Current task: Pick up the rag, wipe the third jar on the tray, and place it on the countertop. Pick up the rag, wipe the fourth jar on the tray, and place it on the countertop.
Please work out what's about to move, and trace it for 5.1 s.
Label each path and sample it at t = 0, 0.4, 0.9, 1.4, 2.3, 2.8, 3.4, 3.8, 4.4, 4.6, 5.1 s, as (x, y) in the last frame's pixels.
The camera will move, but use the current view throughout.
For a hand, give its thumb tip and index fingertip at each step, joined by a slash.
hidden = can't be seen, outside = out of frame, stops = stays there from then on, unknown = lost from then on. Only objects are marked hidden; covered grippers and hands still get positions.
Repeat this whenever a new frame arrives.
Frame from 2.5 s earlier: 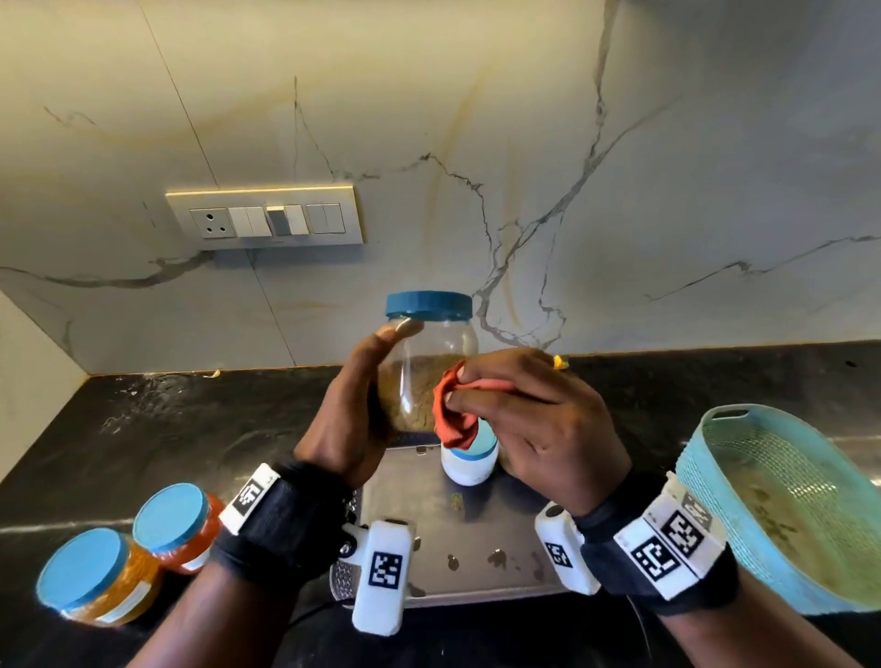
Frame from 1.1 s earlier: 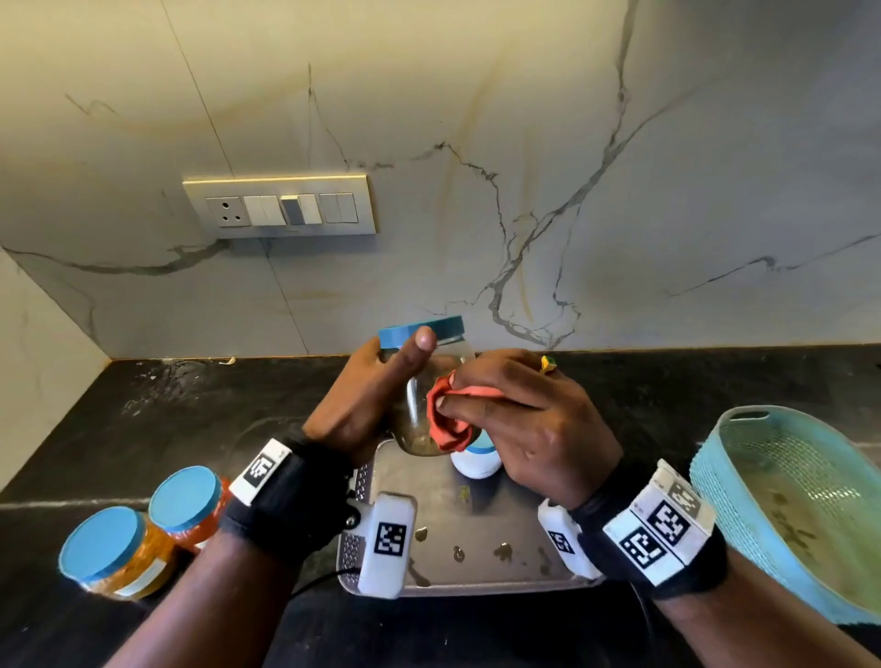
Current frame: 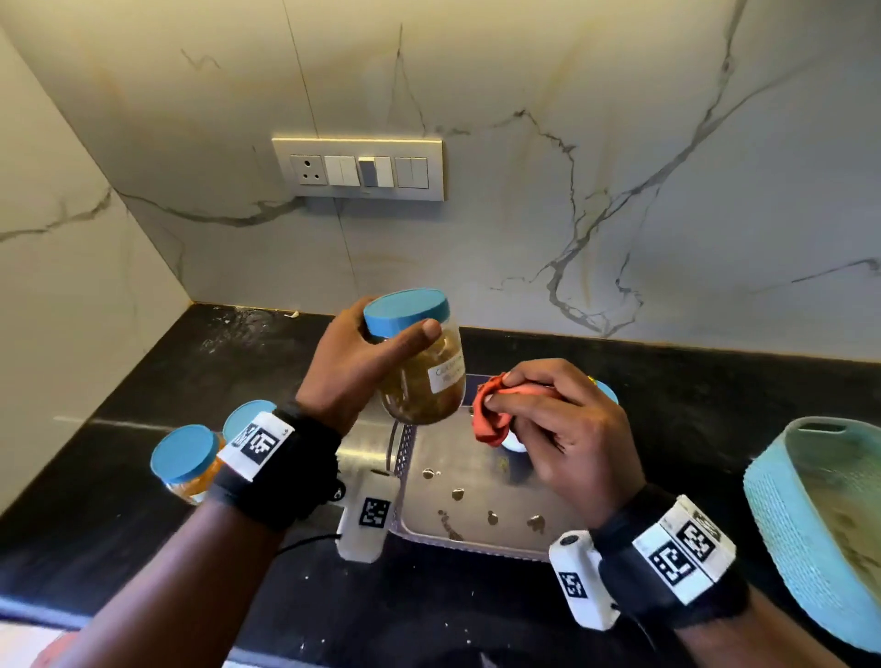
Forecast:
orange rag: (491, 410) (434, 451) (379, 474) (391, 469) (598, 464) (631, 442) (570, 400) (578, 392) (503, 394) (536, 365) (532, 362)
blue-lidded jar of beige powder: (417, 358) (287, 453) (137, 540) (135, 529) (157, 510) stops
blue-lidded salt jar: (515, 439) (515, 439) (515, 439) (515, 439) (515, 439) (531, 408) (513, 388) (518, 378) (506, 366) (522, 389) (521, 386)
left hand: (431, 327)/(416, 305) (305, 463)/(268, 417) (141, 545)/(85, 513) (115, 500)/(51, 496) (495, 413)/(487, 371) (537, 434)/(519, 383) (538, 429)/(505, 358) (549, 429)/(515, 347) (538, 424)/(511, 344) (550, 441)/(531, 355) (544, 438)/(529, 349)
right hand: (514, 406)/(493, 395) (454, 443)/(432, 435) (393, 461)/(372, 452) (404, 463)/(381, 449) (597, 475)/(588, 434) (630, 443)/(632, 400) (565, 398)/(574, 365) (576, 384)/(592, 350) (527, 403)/(513, 387) (556, 379)/(548, 361) (549, 375)/(537, 355)

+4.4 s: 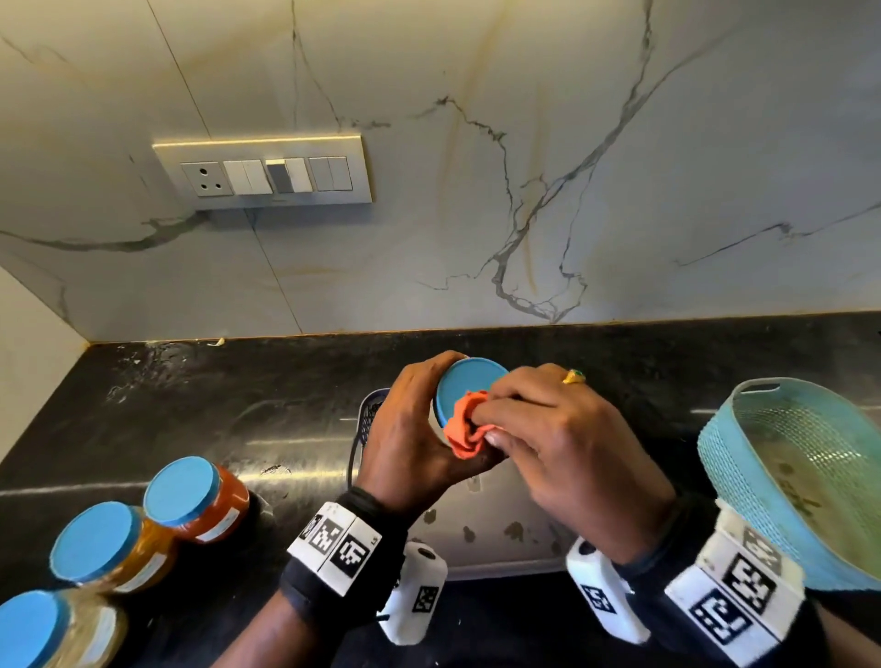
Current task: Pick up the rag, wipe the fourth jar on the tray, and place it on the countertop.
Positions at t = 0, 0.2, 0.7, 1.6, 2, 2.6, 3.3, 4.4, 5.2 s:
orange rag: (467, 424) (497, 381) (492, 379) (496, 387) (492, 377) (474, 387) (474, 388) (531, 392) (463, 419)
blue-lidded salt jar: (467, 395) (488, 418) (486, 416) (478, 412) (478, 412) (483, 430) (489, 432) (462, 407) (442, 403)
left hand: (508, 448)/(467, 362) (523, 463)/(490, 372) (516, 461)/(487, 366) (514, 460)/(483, 363) (517, 458)/(480, 367) (530, 469)/(489, 372) (536, 460)/(483, 387) (478, 361)/(482, 350) (444, 330)/(471, 351)
right hand: (494, 430)/(476, 414) (520, 394)/(509, 376) (511, 389)/(497, 370) (507, 394)/(501, 378) (499, 388)/(499, 375) (485, 405)/(476, 388) (482, 400)/(467, 379) (514, 367)/(508, 340) (488, 410)/(462, 419)

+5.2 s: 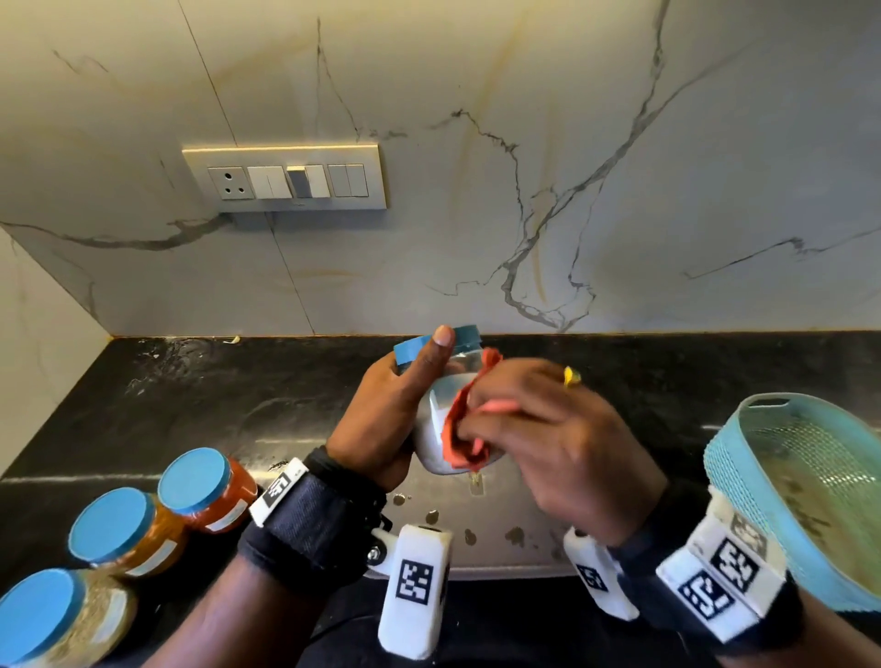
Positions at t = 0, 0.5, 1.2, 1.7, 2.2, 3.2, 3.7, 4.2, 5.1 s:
orange rag: (465, 417) (489, 403) (490, 395) (454, 408) (460, 418) (482, 400) (469, 393) (484, 379) (508, 380)
blue-lidded salt jar: (446, 401) (449, 386) (438, 370) (436, 403) (428, 394) (446, 373) (435, 377) (436, 372) (440, 347)
left hand: (450, 331)/(476, 354) (447, 309)/(473, 337) (408, 297)/(464, 319) (447, 341)/(460, 366) (425, 323)/(451, 345) (431, 301)/(455, 323) (439, 306)/(442, 334) (439, 297)/(450, 312) (414, 277)/(456, 279)
right hand: (490, 409)/(465, 417) (516, 386)/(495, 390) (510, 402)/(496, 383) (478, 418)/(457, 402) (484, 426)/(465, 415) (502, 405)/(489, 387) (496, 395)/(480, 382) (502, 373)/(489, 359) (491, 410)/(506, 341)

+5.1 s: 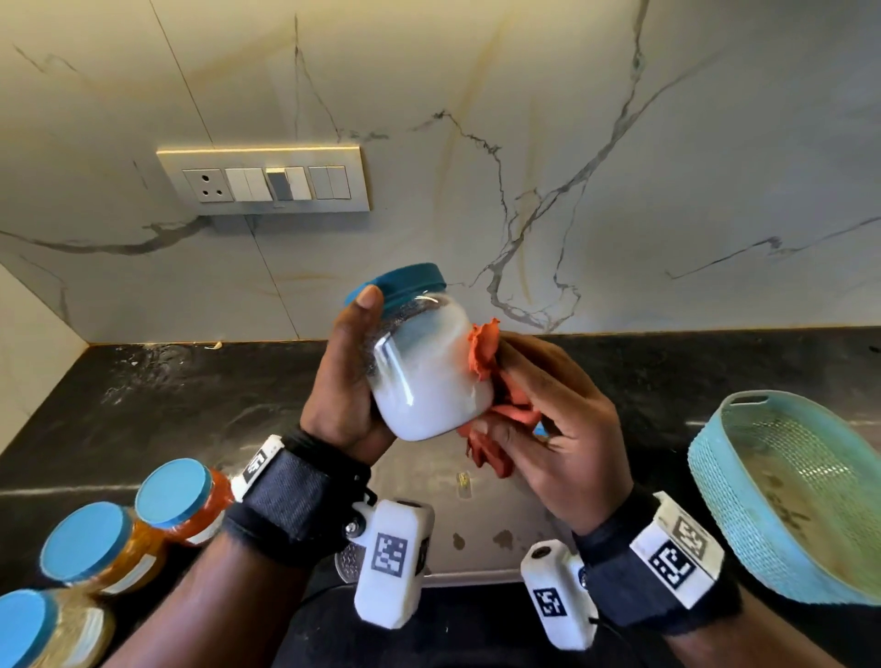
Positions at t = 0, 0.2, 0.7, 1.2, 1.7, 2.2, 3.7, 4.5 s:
orange rag: (491, 386) (492, 358) (494, 375) (453, 387) (445, 420) (446, 433) (452, 433) (504, 364)
blue-lidded salt jar: (421, 354) (440, 343) (434, 377) (420, 377) (423, 370) (414, 370) (422, 372) (435, 375)
left hand: (392, 285)/(438, 284) (396, 279)/(437, 282) (437, 308)/(440, 314) (430, 311)/(424, 307) (425, 315)/(416, 294) (411, 314)/(407, 286) (421, 311)/(443, 317) (424, 324)/(466, 312)
right hand: (474, 416)/(488, 346) (494, 395)/(501, 342) (488, 363)/(486, 343) (490, 392)/(452, 351) (469, 413)/(446, 396) (473, 423)/(456, 414) (477, 426)/(462, 413) (499, 353)/(493, 335)

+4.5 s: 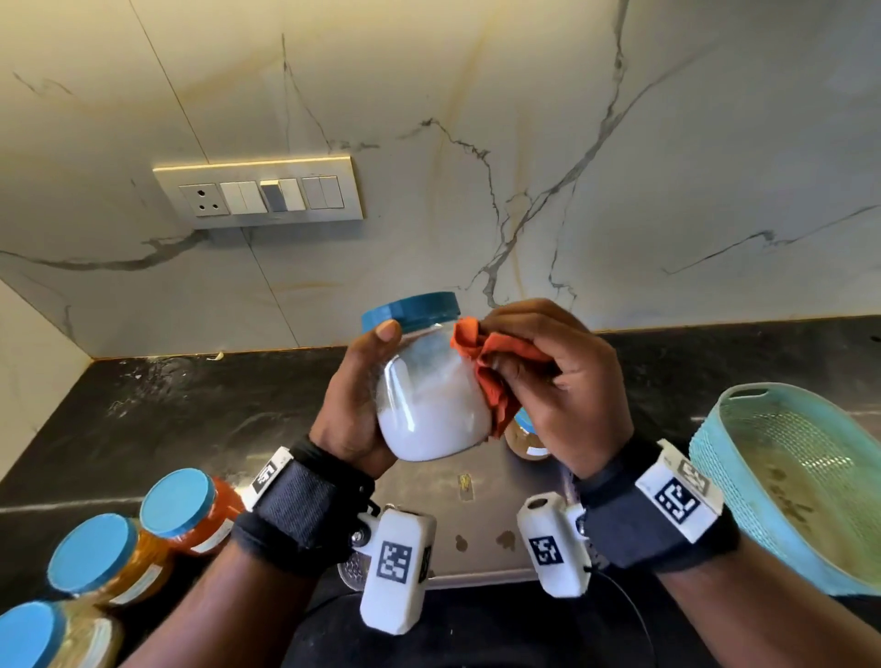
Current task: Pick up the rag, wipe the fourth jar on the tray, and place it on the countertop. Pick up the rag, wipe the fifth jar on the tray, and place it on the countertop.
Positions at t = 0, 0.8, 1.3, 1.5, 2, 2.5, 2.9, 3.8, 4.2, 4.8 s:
orange rag: (493, 364) (485, 383) (448, 475) (419, 514) (423, 557) (430, 550) (513, 491) (650, 436) (627, 411) (437, 414)
blue-lidded salt jar: (427, 377) (422, 397) (303, 478) (233, 566) (178, 613) (164, 607) (152, 595) stops
blue-lidded jar of brown garam masala: (526, 437) (526, 437) (526, 437) (526, 437) (526, 437) (526, 437) (526, 437) (545, 410) (448, 385) (413, 454)
left hand: (410, 327)/(454, 314) (420, 338)/(409, 312) (310, 490)/(275, 358) (247, 593)/(232, 464) (145, 663)/(200, 567) (174, 612)/(194, 525) (339, 460)/(354, 466) (554, 439)/(528, 391) (447, 427)/(411, 360) (468, 472)/(420, 392)
right hand: (488, 353)/(481, 336) (485, 370)/(476, 353) (435, 462)/(421, 444) (409, 496)/(396, 487) (412, 539)/(395, 534) (422, 535)/(402, 526) (504, 468)/(498, 451) (658, 415)/(662, 402) (636, 400)/(644, 378) (445, 416)/(432, 388)

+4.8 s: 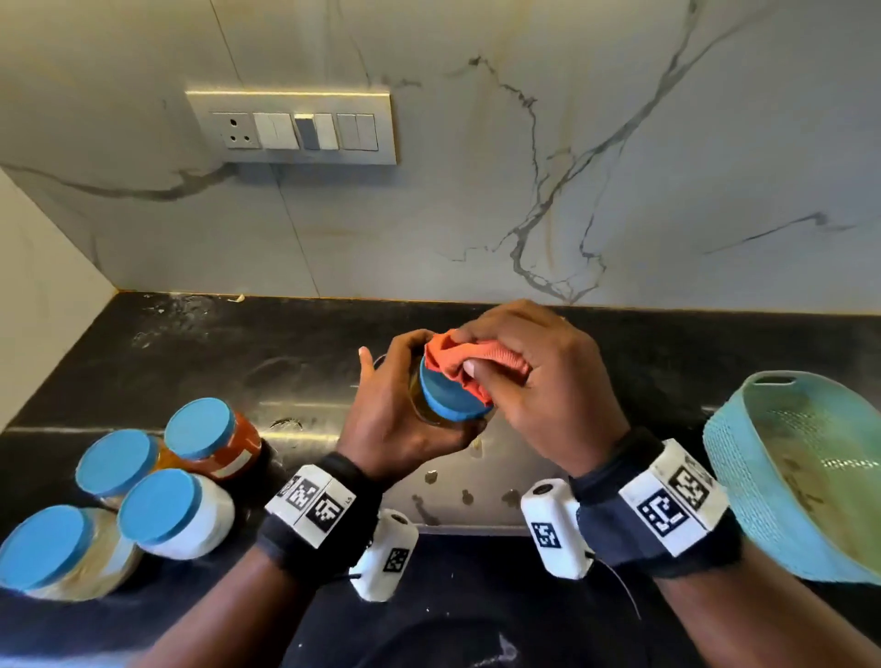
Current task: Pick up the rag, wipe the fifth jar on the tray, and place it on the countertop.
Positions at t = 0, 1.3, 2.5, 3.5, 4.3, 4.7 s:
orange rag: (465, 361) (443, 394) (484, 361) (533, 368) (563, 367) (548, 341)
blue-lidded jar of brown garam masala: (449, 387) (402, 371) (472, 369) (490, 344) (474, 344) (475, 350)
left hand: (491, 421)/(448, 340) (469, 419)/(424, 339) (512, 421)/(474, 330) (518, 401)/(473, 319) (498, 377)/(450, 311) (467, 316)/(450, 309)
right hand: (473, 364)/(463, 335) (451, 402)/(442, 384) (473, 357)/(472, 344) (548, 379)/(525, 367) (531, 348)/(525, 343) (535, 323)/(525, 296)

